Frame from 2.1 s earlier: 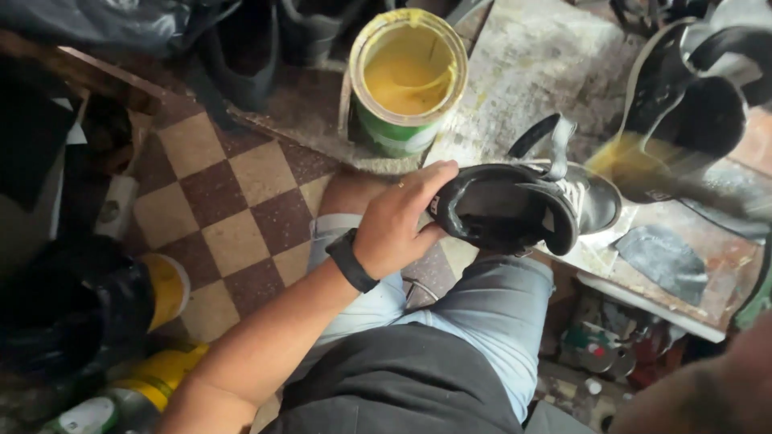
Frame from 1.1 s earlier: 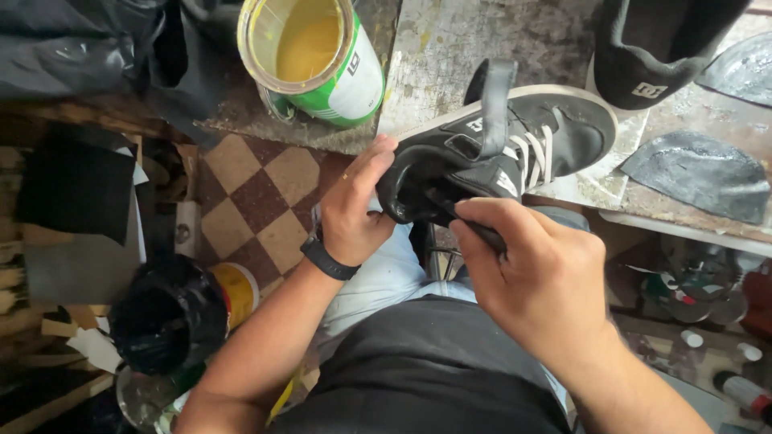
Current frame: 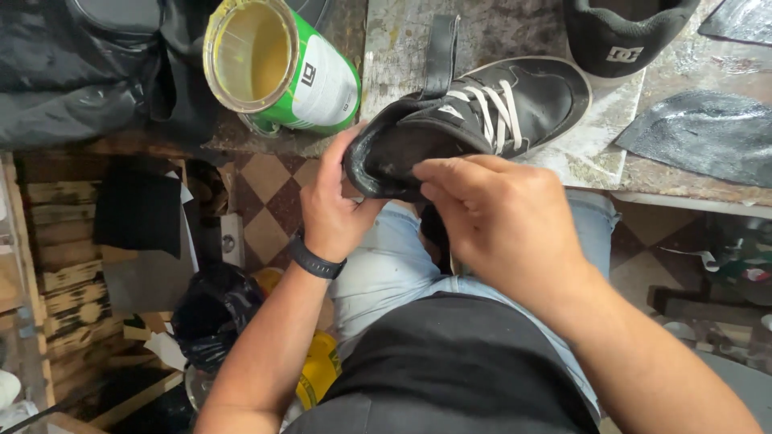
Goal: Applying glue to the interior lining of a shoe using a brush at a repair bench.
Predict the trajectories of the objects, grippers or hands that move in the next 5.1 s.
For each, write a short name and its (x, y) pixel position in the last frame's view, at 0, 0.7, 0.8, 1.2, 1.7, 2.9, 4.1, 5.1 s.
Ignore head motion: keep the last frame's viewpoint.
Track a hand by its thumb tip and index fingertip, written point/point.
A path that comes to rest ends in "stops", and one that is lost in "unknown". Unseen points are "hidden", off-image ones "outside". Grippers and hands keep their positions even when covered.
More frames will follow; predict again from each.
black-handled glue brush: (416, 178) (437, 171) (449, 158) (435, 174) hidden (450, 195) (421, 186) (420, 178)
left hand: (392, 183)/(356, 128) (389, 184)/(356, 129) (388, 182)/(355, 130) (379, 180)/(349, 144) (383, 195)/(357, 171) (383, 186)/(352, 143) (379, 181)/(351, 129) (393, 187)/(351, 129)
right hand: (430, 185)/(417, 167) (460, 173)/(449, 163) (475, 164)/(463, 156) (465, 183)/(443, 169) (482, 211)/(445, 192) (485, 205)/(464, 196) (457, 195)/(445, 188) (442, 192)/(447, 190)

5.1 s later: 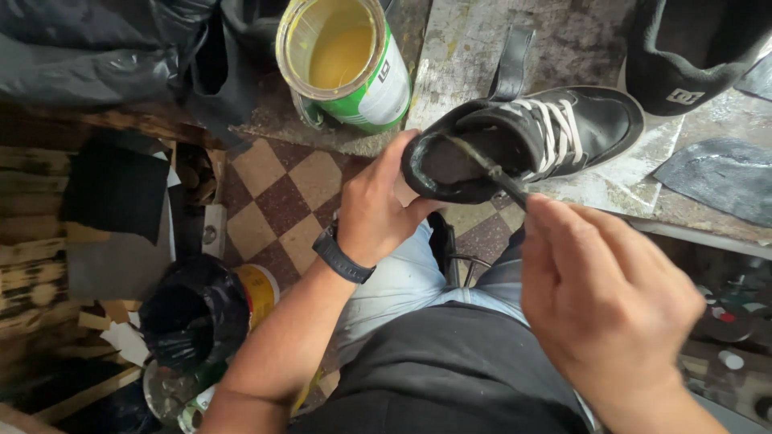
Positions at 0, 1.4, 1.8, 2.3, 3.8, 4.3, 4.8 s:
black DC sneaker with white laces: (519, 145) (508, 160) (520, 163) (523, 148) (470, 119) (489, 119) (505, 106)
black-handled glue brush: (513, 189) outside (715, 80) outside outside outside (747, 12)
left hand: (447, 196)/(415, 134) (473, 104)/(481, 124) (563, 88)/(603, 90) (601, 82)/(587, 76) (439, 178)/(390, 108) (454, 185)/(404, 110) (455, 181)/(405, 105)
right hand: (535, 205)/(540, 204) outside/(760, 235) (675, 161)/(620, 149) (745, 187)/(702, 172) outside outside outside

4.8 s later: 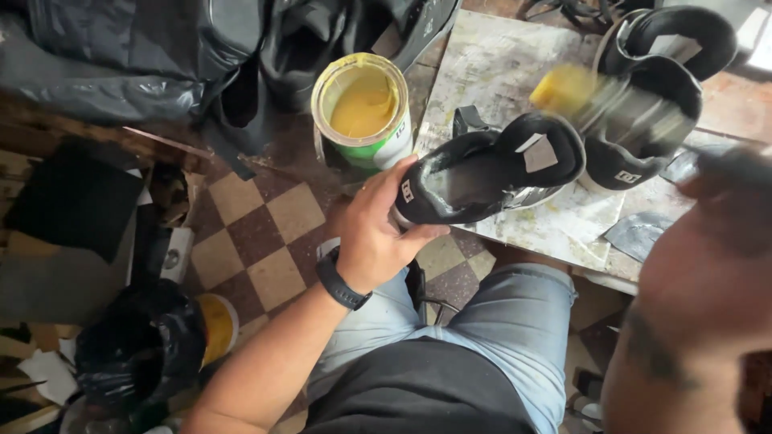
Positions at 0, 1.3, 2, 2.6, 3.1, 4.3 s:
black DC sneaker with white laces: (492, 171) (494, 175) (487, 181) (490, 187) (496, 188) (495, 181)
black-handled glue brush: (657, 130) (491, 194) (510, 201) (494, 210) (478, 219) (501, 215)
left hand: (447, 226)/(413, 161) (436, 220)/(416, 157) (425, 219)/(413, 158) (423, 215)/(414, 159) (421, 208)/(420, 169) (419, 216)/(426, 165)
right hand: outside/(733, 189) (515, 225)/(516, 216) (521, 214)/(523, 209) (508, 227)/(515, 218) (492, 225)/(495, 212) (525, 236)/(521, 211)

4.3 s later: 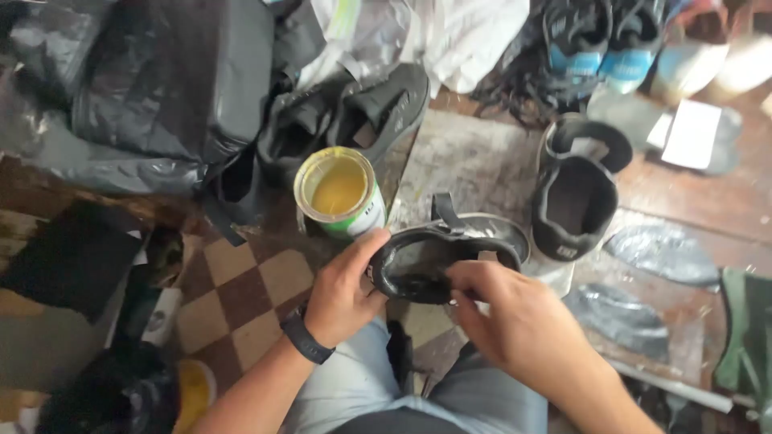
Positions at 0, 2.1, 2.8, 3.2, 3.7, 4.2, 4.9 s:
black DC sneaker with white laces: (449, 251) (442, 263) (444, 266) (441, 264) stops
black-handled glue brush: (444, 282) (522, 297) (461, 302) (442, 304) (444, 308) (437, 301) (435, 298)
left hand: (384, 281)/(388, 236) (386, 287)/(381, 246) (363, 286)/(385, 259) stops
right hand: (465, 301)/(461, 279) (555, 303)/(567, 303) (457, 313)/(493, 284) (438, 311)/(453, 287) (442, 313)/(461, 290) (430, 297)/(451, 292) (424, 296)/(445, 291)

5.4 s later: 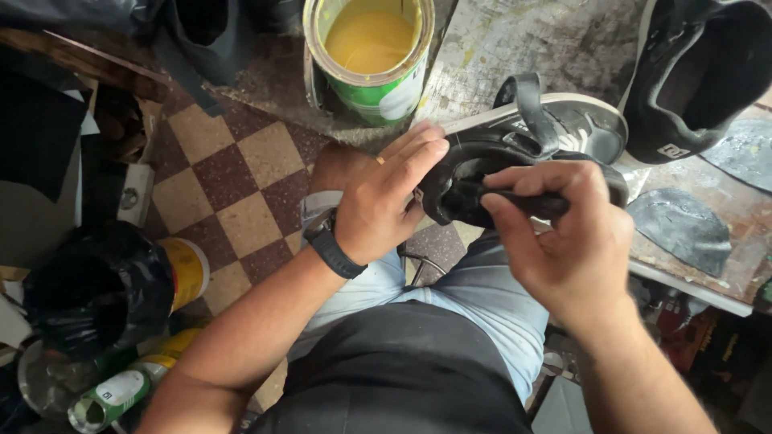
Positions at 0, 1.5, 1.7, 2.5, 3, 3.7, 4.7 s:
black DC sneaker with white laces: (525, 147) (529, 167) (535, 165) (543, 158) (543, 151) (552, 176) (546, 172)
black-handled glue brush: (513, 199) (535, 252) (531, 235) (517, 206) (515, 202) (536, 254) (557, 263)
left hand: (417, 178)/(446, 144) (413, 178)/(446, 156) (436, 182)/(443, 158) (437, 176)/(443, 145) (437, 182)/(440, 145) (448, 192)/(452, 177) (444, 189)/(444, 163)
right hand: (495, 196)/(537, 188) (548, 252)/(598, 261) (527, 237)/(564, 229) (504, 207)/(516, 190) (505, 205)/(519, 190) (534, 266)/(556, 265) (561, 282)/(590, 276)

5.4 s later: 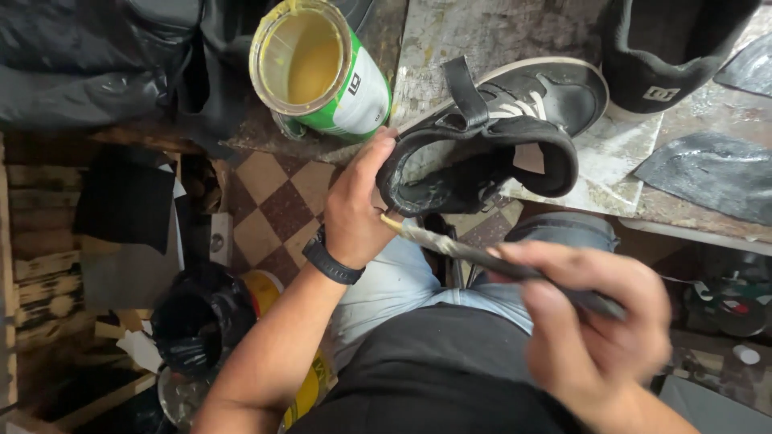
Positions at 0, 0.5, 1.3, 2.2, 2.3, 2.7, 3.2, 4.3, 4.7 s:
black DC sneaker with white laces: (489, 142) (451, 99) outside stops
black DC sneaker with white laces: (669, 51) (669, 51) (669, 51) (331, 234) (313, 217) (311, 193) (321, 191) (357, 160) (358, 155)
black-handled glue brush: (501, 265) outside outside (600, 16) outside (271, 36) outside (472, 206) (400, 205)
left hand: (403, 184)/(389, 143) (448, 170)/(385, 133) (698, 122)/(597, 35) (276, 274)/(264, 186) (278, 265)/(259, 189) (290, 249)/(269, 180) (321, 258)/(286, 178) (355, 232)/(306, 158) (356, 230)/(308, 156)
right hand: (541, 286)/(572, 275) outside outside unknown

